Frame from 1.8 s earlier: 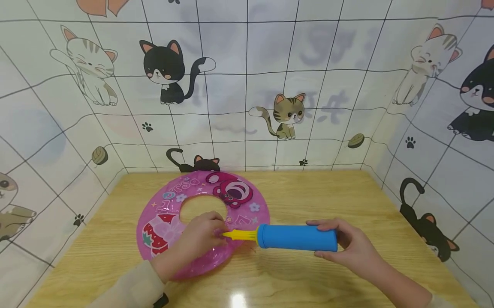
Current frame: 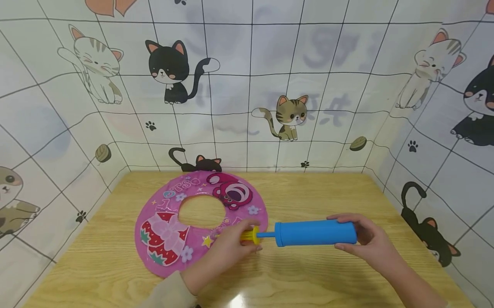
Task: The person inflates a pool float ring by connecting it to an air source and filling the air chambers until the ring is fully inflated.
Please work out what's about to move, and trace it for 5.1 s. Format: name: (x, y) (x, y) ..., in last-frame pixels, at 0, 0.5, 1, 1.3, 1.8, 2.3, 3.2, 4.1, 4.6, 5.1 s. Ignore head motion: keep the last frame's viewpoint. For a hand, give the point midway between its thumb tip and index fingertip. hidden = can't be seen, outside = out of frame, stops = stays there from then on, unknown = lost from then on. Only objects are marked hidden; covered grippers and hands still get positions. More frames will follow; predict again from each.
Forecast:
blue hand pump with yellow nozzle: (309, 234) (340, 234) (349, 241) (352, 243) (318, 244) (298, 249) (350, 245) (293, 242) (303, 239) (341, 237)
left hand: (264, 235) (257, 237) (254, 244) (255, 244) (259, 249) (266, 252) (251, 243) (263, 241) (261, 240) (248, 238)
right hand: (339, 232) (375, 233) (390, 241) (394, 240) (355, 246) (335, 251) (391, 244) (326, 242) (339, 236) (385, 233)

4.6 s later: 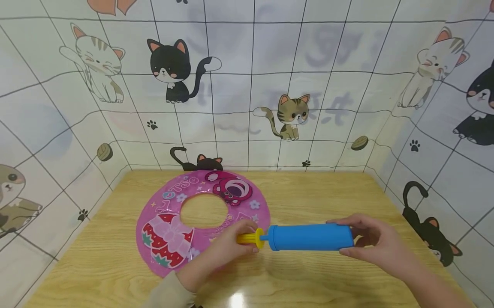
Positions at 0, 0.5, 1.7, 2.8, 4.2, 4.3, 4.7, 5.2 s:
pink inflatable swim ring: (203, 224) (196, 223) (200, 223) (194, 223) stops
blue hand pump with yellow nozzle: (305, 238) (343, 236) (293, 238) (304, 238) (341, 234) (339, 232) (332, 235) (329, 233)
left hand: (262, 239) (250, 237) (256, 234) (246, 231) (243, 228) (243, 227) (244, 234) (246, 234)
right hand: (341, 235) (387, 233) (330, 240) (342, 242) (391, 239) (388, 238) (379, 238) (372, 234)

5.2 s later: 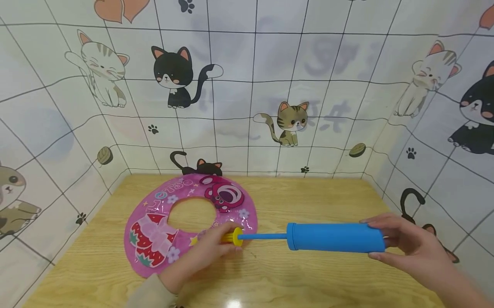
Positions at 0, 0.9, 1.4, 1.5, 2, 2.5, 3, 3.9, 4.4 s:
blue hand pump with yellow nozzle: (328, 238) (281, 235) (316, 235) (323, 236) (314, 241) (280, 238) (293, 237) (295, 240) (274, 237)
left hand: (246, 239) (257, 235) (249, 233) (247, 233) (246, 240) (256, 239) (246, 237) (240, 241) (253, 237)
right hand: (371, 238) (315, 237) (361, 238) (370, 239) (353, 244) (312, 242) (330, 242) (332, 244) (305, 242)

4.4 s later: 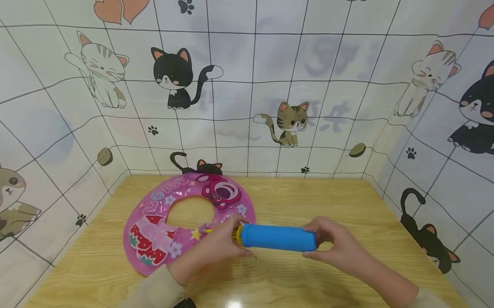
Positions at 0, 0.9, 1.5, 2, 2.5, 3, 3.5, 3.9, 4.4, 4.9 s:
blue hand pump with yellow nozzle: (274, 238) (322, 241) (293, 242) (273, 245) (303, 242) (305, 245) (279, 242) (276, 241) (314, 240) (304, 241)
left hand: (253, 237) (242, 238) (244, 240) (254, 242) (236, 238) (237, 242) (251, 241) (251, 238) (237, 236) (245, 242)
right hand: (306, 243) (362, 244) (330, 244) (306, 253) (341, 245) (344, 248) (311, 245) (310, 245) (355, 243) (342, 244)

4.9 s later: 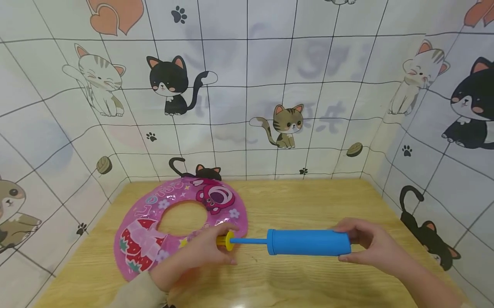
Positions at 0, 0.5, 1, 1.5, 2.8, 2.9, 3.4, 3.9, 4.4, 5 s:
blue hand pump with yellow nozzle: (302, 242) (271, 246) (289, 243) (313, 244) (296, 240) (303, 239) (305, 237) (274, 245) (290, 242) (305, 244)
left hand: (242, 245) (251, 246) (240, 243) (236, 243) (238, 246) (235, 245) (240, 247) (253, 249) (242, 243) (234, 242)
right hand: (340, 243) (303, 247) (325, 244) (353, 246) (333, 240) (341, 239) (346, 234) (308, 244) (328, 243) (346, 244)

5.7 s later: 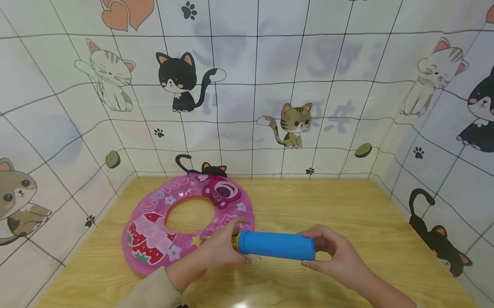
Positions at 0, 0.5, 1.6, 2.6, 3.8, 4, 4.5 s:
blue hand pump with yellow nozzle: (272, 245) (300, 239) (280, 244) (309, 237) (279, 244) (275, 244) (307, 239)
left hand: (252, 240) (237, 234) (254, 243) (241, 241) (249, 245) (249, 246) (238, 241)
right hand: (305, 248) (341, 242) (314, 247) (350, 237) (314, 244) (311, 245) (349, 241)

